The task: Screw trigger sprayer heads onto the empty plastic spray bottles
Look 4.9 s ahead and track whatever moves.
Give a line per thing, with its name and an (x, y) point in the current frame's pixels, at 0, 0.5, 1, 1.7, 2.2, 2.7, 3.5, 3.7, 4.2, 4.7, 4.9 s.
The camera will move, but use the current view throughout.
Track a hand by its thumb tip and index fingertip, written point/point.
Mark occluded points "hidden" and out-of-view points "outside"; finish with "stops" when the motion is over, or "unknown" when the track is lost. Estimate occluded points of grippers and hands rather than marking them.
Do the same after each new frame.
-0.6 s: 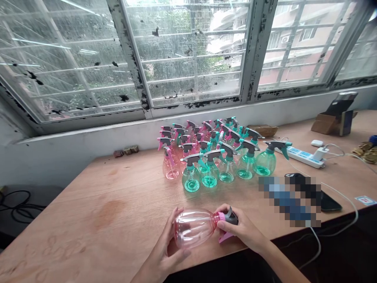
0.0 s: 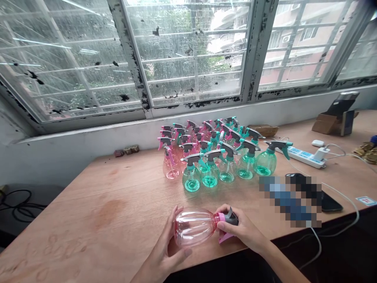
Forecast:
pink spray bottle with trigger head: (199, 226) (199, 227) (198, 225) (198, 227) (200, 240) (200, 247) (191, 249) (193, 237) (162, 190) (167, 183) (169, 180)
left hand: (186, 245)/(177, 207) (186, 245)/(178, 208) (182, 242)/(172, 206) (186, 246)/(174, 208) (182, 270)/(173, 210) (172, 223)/(180, 208) unknown
right hand: (217, 225)/(218, 220) (217, 226)/(218, 221) (216, 226)/(217, 222) (217, 226)/(221, 227) (219, 239)/(221, 235) (222, 235)/(223, 246) (216, 249)/(219, 257) (222, 256)/(215, 249) (282, 217)/(288, 204) (283, 216)/(291, 205) (283, 216)/(291, 205)

